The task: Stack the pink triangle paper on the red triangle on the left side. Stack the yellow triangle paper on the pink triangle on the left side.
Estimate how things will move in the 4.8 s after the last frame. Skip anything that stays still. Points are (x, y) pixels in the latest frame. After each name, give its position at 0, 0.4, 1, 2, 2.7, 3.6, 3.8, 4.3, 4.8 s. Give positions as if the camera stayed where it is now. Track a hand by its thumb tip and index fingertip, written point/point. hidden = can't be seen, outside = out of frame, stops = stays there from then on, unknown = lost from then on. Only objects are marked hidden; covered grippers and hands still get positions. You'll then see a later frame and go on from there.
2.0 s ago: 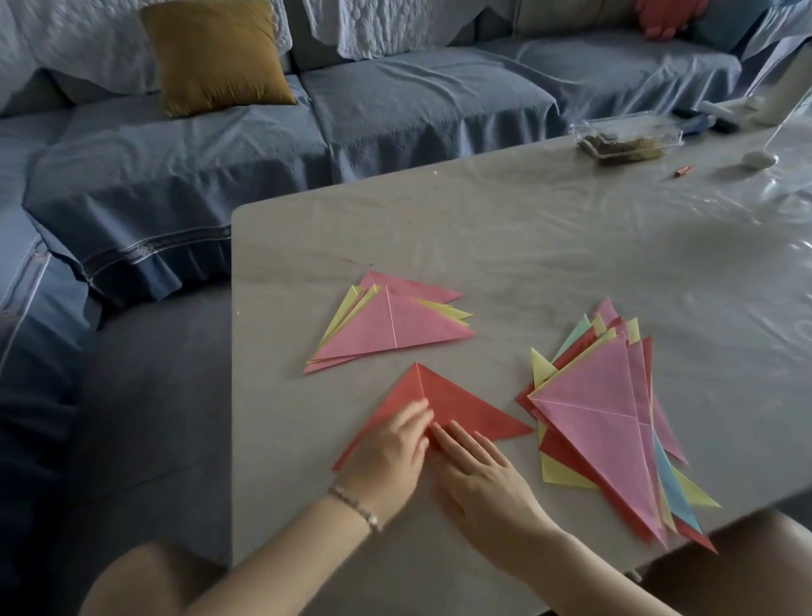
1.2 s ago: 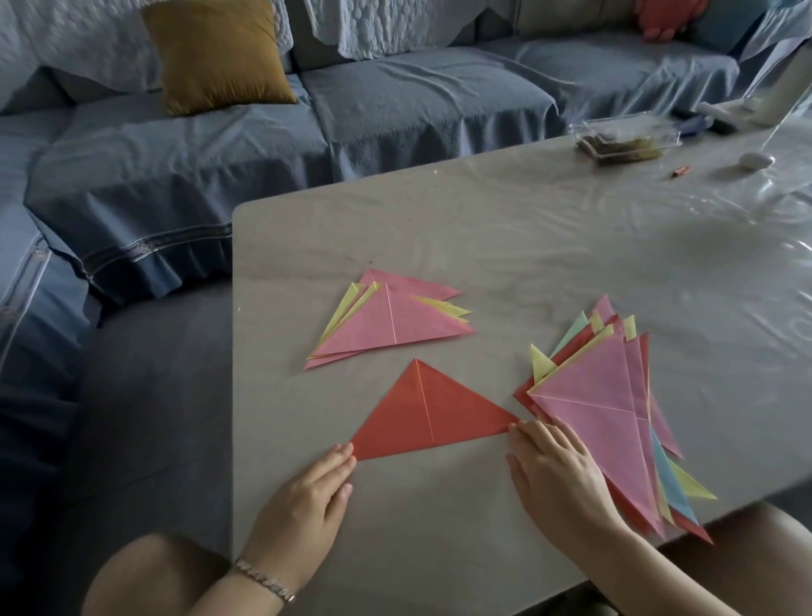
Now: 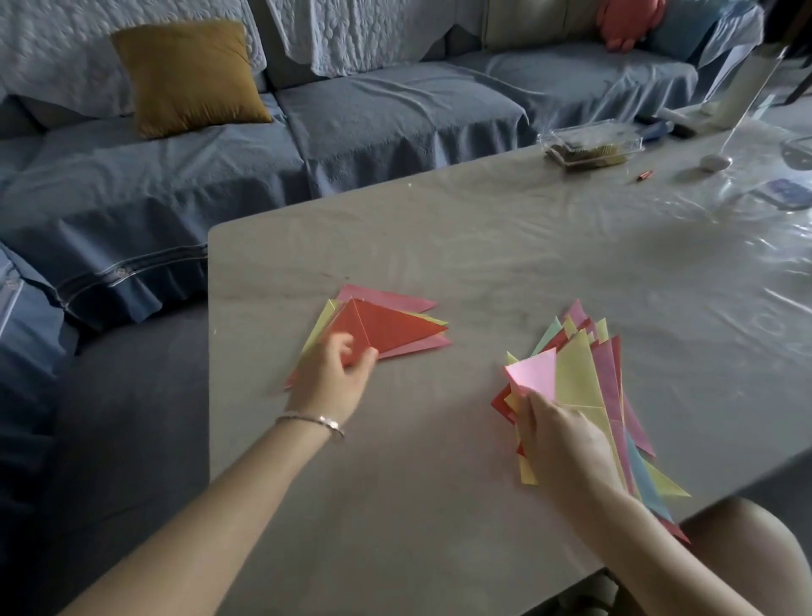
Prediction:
red paper triangle: (373, 329) (396, 323) stops
pink paper triangle: (538, 385) (410, 436) (398, 409) (384, 422) (387, 419) (357, 348) stops
yellow paper triangle: (581, 387) (581, 387) (581, 387) (581, 387) (562, 390) (566, 373) (552, 375) (435, 427) (397, 439)
left hand: (375, 351)/(354, 341) (390, 422)/(389, 435) (388, 423)/(398, 389) (326, 480)/(305, 485) (357, 462)/(316, 432) (358, 413)/(350, 379) (384, 424)/(387, 421) (403, 441)/(407, 427) (364, 383)/(387, 387)
right hand: (523, 391)/(512, 396) (406, 460)/(401, 442) (417, 487)/(405, 455) (485, 466)/(479, 438) (518, 409)/(535, 397) (521, 382)/(533, 380) (534, 384)/(531, 402) (421, 485)/(404, 441) (445, 468)/(416, 452)

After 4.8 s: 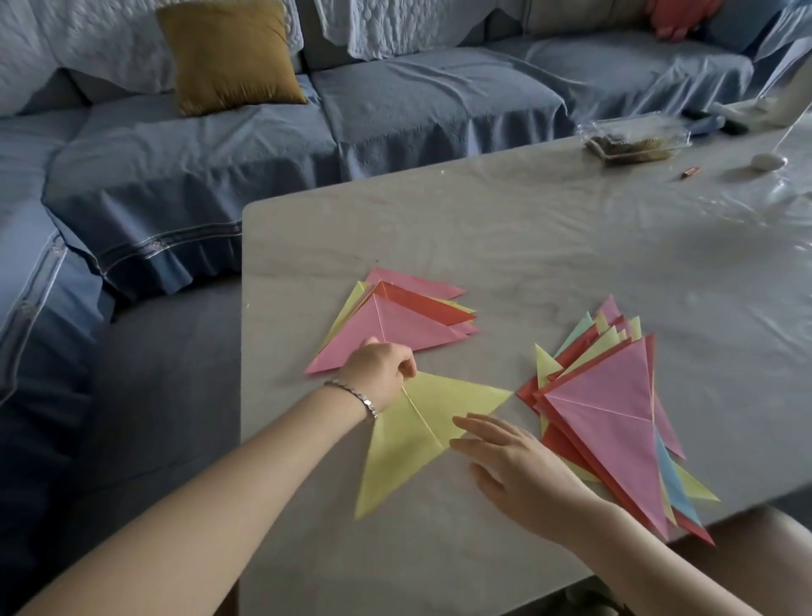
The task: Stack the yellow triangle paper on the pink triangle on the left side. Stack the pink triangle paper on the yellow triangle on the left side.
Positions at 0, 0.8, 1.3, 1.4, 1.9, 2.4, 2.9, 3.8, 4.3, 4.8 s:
yellow paper triangle: (422, 420) (419, 408) (419, 408) (422, 408) (430, 405) (400, 327) (378, 334) stops
pink paper triangle: (615, 414) (615, 414) (615, 414) (615, 414) (615, 384) (530, 378) (426, 425) (415, 384) (415, 384) (419, 379)
red paper triangle: hidden hidden hidden hidden hidden (605, 409) (605, 409) (605, 409) (605, 409) (598, 389)
left hand: (391, 364)/(413, 370) (383, 465)/(393, 458) (359, 457)/(340, 479) (388, 448)/(361, 419) (379, 438)/(365, 441) (398, 341)/(372, 326) (413, 391)/(419, 377) (396, 459)/(406, 440) (339, 450)/(338, 461) (399, 431)/(364, 397)
right hand: (469, 452)/(440, 435) (484, 429)/(494, 433) (518, 435)/(509, 422) (541, 424)/(540, 395) (590, 413)/(579, 403) (519, 403)/(508, 373) (454, 478)/(441, 441) (470, 421)/(473, 405) (501, 401)/(496, 384) (547, 418)/(572, 389)

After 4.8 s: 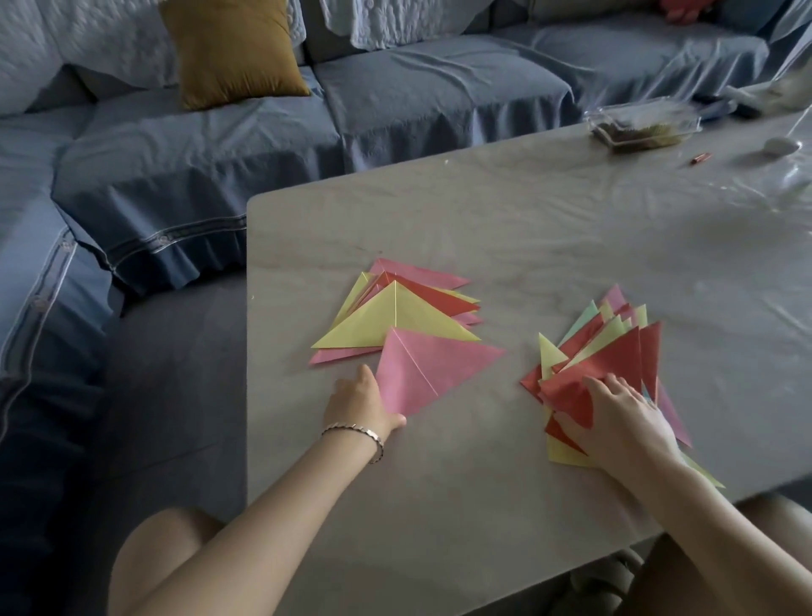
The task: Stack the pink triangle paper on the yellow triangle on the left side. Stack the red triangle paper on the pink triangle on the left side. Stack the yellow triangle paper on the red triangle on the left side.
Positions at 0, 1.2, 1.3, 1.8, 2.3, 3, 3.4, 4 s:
pink paper triangle: (422, 367) (413, 305) (413, 305) (413, 305) (413, 305) (413, 305) (413, 305) hidden
red paper triangle: (603, 376) (428, 423) (422, 407) (419, 388) (424, 399) (427, 395) (427, 351) (408, 319)
yellow paper triangle: hidden (609, 396) (609, 396) (609, 396) (609, 396) (596, 376) (597, 375) (492, 380)
left hand: (403, 419)/(369, 386) (421, 372)/(427, 366) (417, 356)/(421, 347) (416, 455)/(432, 438) (355, 458)/(363, 451) (394, 430)/(363, 392) (371, 343)/(367, 344) (497, 397)/(494, 409)
right hand: (551, 405)/(577, 377) (476, 445)/(468, 418) (477, 459)/(471, 436) (447, 452)/(445, 436) (510, 412)/(509, 419) (555, 410)/(584, 378) (577, 403)/(580, 386) (503, 420)/(492, 374)

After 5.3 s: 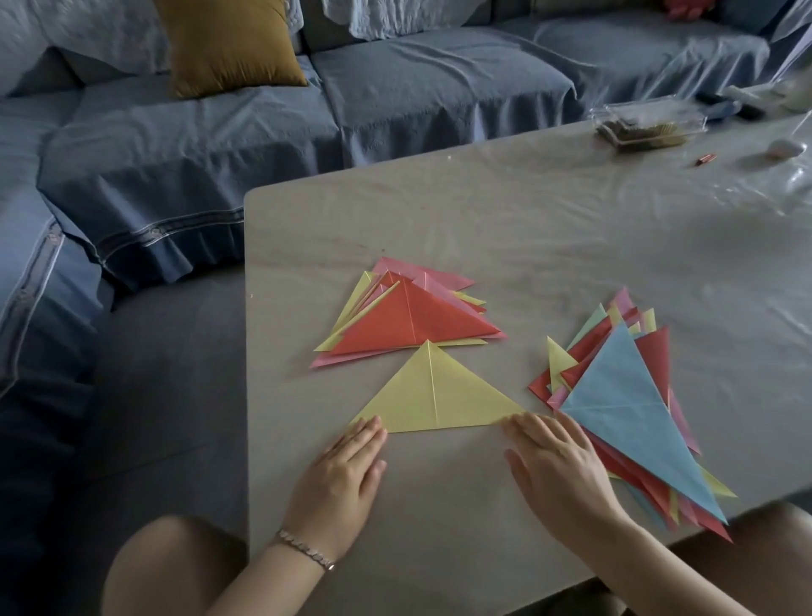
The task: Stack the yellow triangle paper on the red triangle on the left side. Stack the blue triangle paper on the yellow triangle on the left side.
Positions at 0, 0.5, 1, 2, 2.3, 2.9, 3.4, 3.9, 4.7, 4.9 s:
yellow paper triangle: (433, 394) (433, 394) (445, 388) (404, 306) stops
blue paper triangle: (627, 404) (627, 389) (617, 389) (616, 391) (620, 387) (455, 446) (450, 393) (431, 404) stops
red paper triangle: hidden hidden hidden hidden hidden (636, 401) (636, 401) (636, 401) (630, 388) (628, 386)
left hand: (384, 449)/(384, 443) (379, 416)/(358, 395) (377, 395)/(364, 414) (444, 423)/(451, 411) (444, 429)/(455, 423) (432, 412)/(441, 408) (436, 391)/(438, 356) (379, 457)/(383, 456) (397, 435)/(369, 405) (395, 438)/(372, 417)
right hand: (511, 465)/(509, 433) (568, 426)/(569, 393) (585, 427)/(594, 383) (599, 434)/(597, 389) (606, 407)/(595, 392) (466, 467)/(457, 436) (443, 486)/(445, 456) (499, 441)/(511, 439) (586, 414)/(603, 393) (589, 411)/(602, 408)

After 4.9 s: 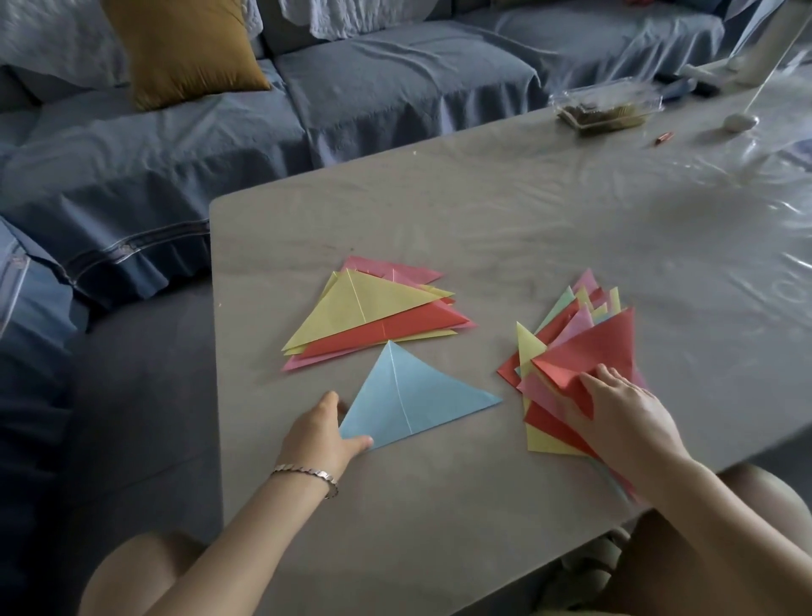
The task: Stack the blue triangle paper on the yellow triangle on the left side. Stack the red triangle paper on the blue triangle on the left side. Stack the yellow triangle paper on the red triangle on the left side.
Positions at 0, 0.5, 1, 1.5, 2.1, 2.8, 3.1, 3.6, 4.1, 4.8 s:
blue paper triangle: (405, 396) (415, 387) (378, 312) (343, 347) stops
red paper triangle: (591, 363) (590, 360) (540, 354) (415, 389) (409, 372) (412, 373) (414, 372) (394, 312) (375, 308) (375, 308)
yellow paper triangle: hidden hidden (576, 379) (576, 379) (576, 379) (576, 379) (579, 369) (577, 357) (427, 380) (422, 384)
left hand: (369, 434)/(345, 416) (361, 405)/(355, 403) (352, 307)/(332, 290) (383, 370)/(390, 369) (411, 450)/(424, 424) (340, 448)/(333, 450) (379, 405)/(350, 380) (323, 320)/(321, 322) (440, 399)/(443, 417) (418, 383)/(415, 345)
right hand: (556, 391)/(570, 388) (579, 386)/(567, 378) (531, 379)/(522, 371) (458, 452)/(447, 418) (435, 439)/(436, 412) (515, 414)/(509, 399) (543, 409)/(566, 366) (563, 384)/(548, 366) (436, 452)/(421, 418) (426, 480)/(418, 449)

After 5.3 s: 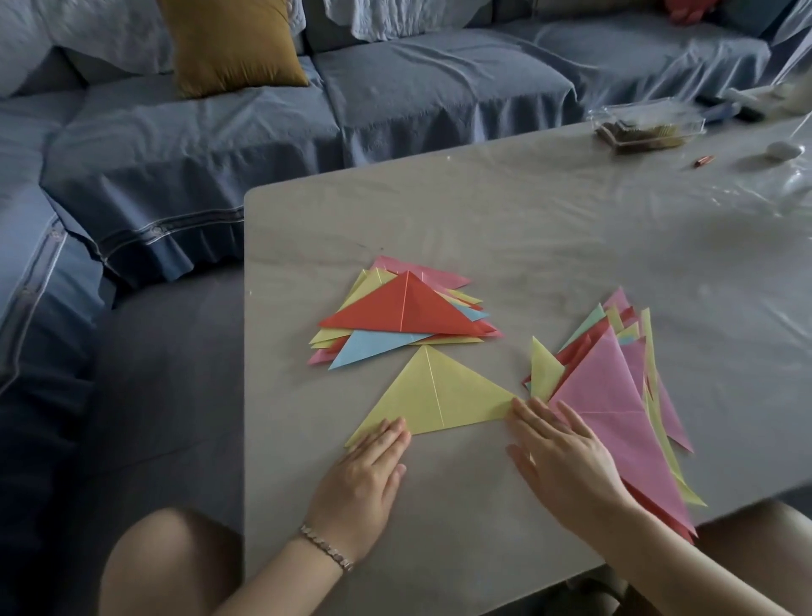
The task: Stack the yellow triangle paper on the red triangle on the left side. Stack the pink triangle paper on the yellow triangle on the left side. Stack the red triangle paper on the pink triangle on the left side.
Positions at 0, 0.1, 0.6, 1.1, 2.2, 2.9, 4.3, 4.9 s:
yellow paper triangle: (435, 395) (435, 395) (435, 395) (431, 388) (392, 307) stops
pink paper triangle: (612, 411) (612, 411) (612, 411) (602, 393) (540, 370) (421, 396) (423, 390) (414, 320)
red paper triangle: hidden hidden hidden hidden (581, 378) (581, 378) (576, 404) (593, 422)
left hand: (400, 450)/(404, 447) (379, 453)/(383, 453) (359, 459)/(349, 448) (394, 433)/(375, 418) (471, 369)/(448, 358) (412, 354)/(440, 334) (377, 411)/(355, 392) (358, 327)/(355, 345)
right hand: (508, 422)/(511, 429) (526, 422)/(530, 430) (527, 428)/(527, 436) (567, 433)/(583, 400) (559, 439)/(552, 393) (470, 477)/(452, 438) (553, 417)/(561, 383) (593, 401)/(605, 373)

